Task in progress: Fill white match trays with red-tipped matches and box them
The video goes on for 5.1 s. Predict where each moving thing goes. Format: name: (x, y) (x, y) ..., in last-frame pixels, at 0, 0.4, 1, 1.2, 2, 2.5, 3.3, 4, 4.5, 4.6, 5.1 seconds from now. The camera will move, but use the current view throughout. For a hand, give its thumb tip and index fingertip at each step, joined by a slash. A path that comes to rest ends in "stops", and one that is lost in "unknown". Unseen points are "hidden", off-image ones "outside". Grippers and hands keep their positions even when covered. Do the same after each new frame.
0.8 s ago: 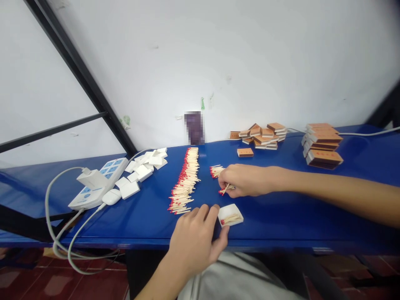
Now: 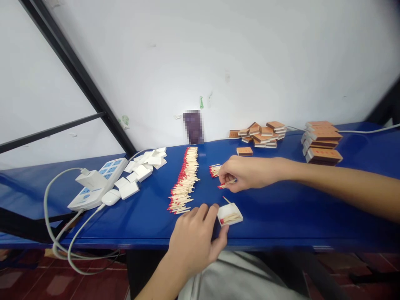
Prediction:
small bunch of red-tipped matches: (227, 183) (230, 205) (229, 212) (228, 213) hidden hidden hidden hidden hidden hidden hidden
left hand: (223, 225)/(219, 211) (222, 224)/(219, 213) (222, 224)/(218, 218) (222, 224)/(219, 215) (220, 227)/(216, 224) (222, 230)/(216, 222) (221, 227)/(217, 214) (220, 227)/(218, 210) stops
right hand: (232, 188)/(231, 189) (236, 209)/(232, 209) (230, 217)/(237, 221) (230, 210)/(227, 211) (236, 202)/(231, 208) (234, 194)/(233, 198) (234, 206)/(230, 205) (236, 225)/(229, 211) (236, 223)/(233, 208) (237, 228)/(233, 211) (238, 177)/(238, 175)

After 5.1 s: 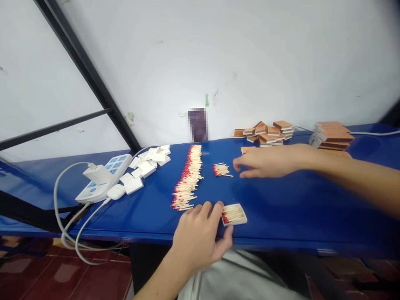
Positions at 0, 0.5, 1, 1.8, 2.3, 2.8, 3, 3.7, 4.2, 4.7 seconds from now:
right hand: (242, 176)/(241, 174) (231, 179)/(235, 182) (229, 176)/(226, 174) (227, 179)/(231, 179) (226, 179)/(231, 179) (228, 180)/(232, 179) (229, 179)/(234, 179) (231, 176)/(234, 181) (226, 176)/(229, 179) (223, 176)/(228, 180)

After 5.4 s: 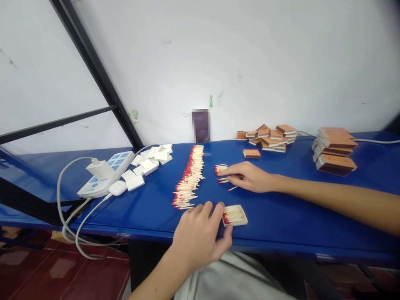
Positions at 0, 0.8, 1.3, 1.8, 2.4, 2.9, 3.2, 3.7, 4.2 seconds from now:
right hand: (228, 178)/(219, 177) (229, 180)/(224, 184) (230, 184)/(222, 185) (230, 182)/(222, 182) (229, 182)/(226, 178) (229, 182)/(225, 180) (229, 181)/(226, 181) (229, 174)/(228, 176) (230, 176)/(222, 178)

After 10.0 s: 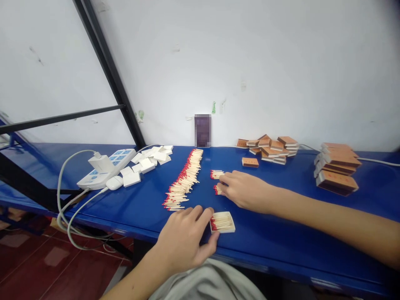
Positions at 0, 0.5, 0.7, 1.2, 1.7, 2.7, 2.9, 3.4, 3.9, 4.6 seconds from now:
small bunch of red-tipped matches: (220, 190) (220, 191) (220, 191) (219, 190) (219, 188) (221, 198) (219, 212) (220, 219) stops
right hand: (227, 193)/(225, 192) (228, 194)/(227, 195) (229, 193)/(228, 195) (224, 189)/(224, 191) (225, 188)/(224, 190) (224, 204)/(232, 209) (226, 218)/(234, 223) (225, 224)/(230, 231) (225, 221)/(235, 228) (231, 218)/(232, 225)

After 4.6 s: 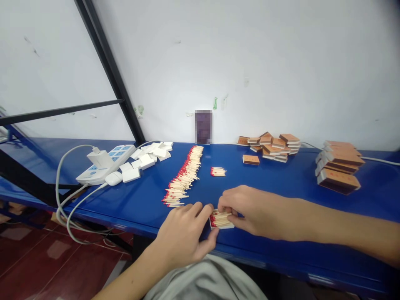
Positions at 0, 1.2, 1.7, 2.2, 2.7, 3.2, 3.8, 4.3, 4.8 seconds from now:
right hand: (231, 215)/(231, 222) (232, 201)/(233, 204) (232, 208)/(236, 212) (226, 199)/(228, 201) (223, 177)/(217, 175) (223, 180)/(216, 179) (224, 176)/(222, 178) (221, 182)/(221, 182) (220, 182)/(213, 182)

